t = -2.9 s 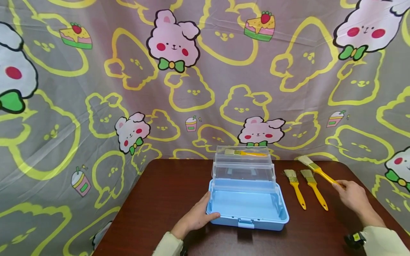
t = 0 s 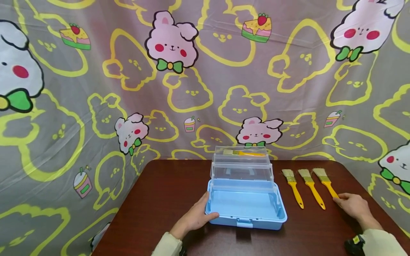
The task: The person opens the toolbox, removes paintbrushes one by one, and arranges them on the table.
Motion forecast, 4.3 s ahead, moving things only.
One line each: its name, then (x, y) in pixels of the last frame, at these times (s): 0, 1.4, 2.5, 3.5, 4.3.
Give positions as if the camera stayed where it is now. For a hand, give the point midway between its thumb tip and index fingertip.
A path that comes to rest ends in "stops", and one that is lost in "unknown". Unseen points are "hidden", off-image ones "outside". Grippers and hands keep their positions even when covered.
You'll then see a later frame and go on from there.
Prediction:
right hand: (338, 200) (324, 176) (277, 153) (264, 151) (259, 152)

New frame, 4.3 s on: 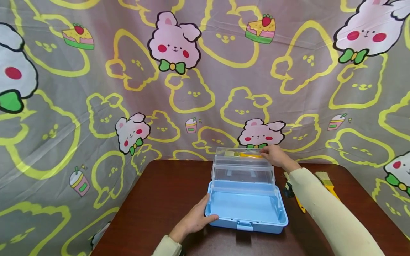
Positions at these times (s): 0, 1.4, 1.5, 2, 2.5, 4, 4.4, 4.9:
right hand: (261, 154) (257, 157) (257, 157) (257, 158) (254, 158) stops

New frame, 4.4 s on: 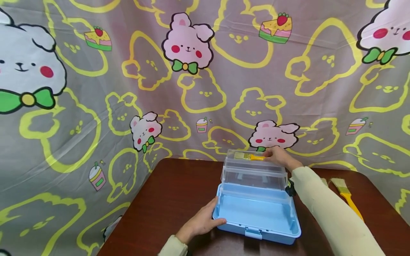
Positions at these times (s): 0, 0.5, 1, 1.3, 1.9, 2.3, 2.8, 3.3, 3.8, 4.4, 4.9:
yellow-handled paintbrush: (253, 156) (254, 157) (254, 158) (254, 157) (257, 156) (259, 157) (266, 154) (281, 155) (303, 161) (333, 172) (350, 182)
right hand: (263, 159) (264, 159) (264, 162) (265, 161) (266, 162) (268, 161) (277, 159) (294, 162) (317, 171) (349, 183) (368, 193)

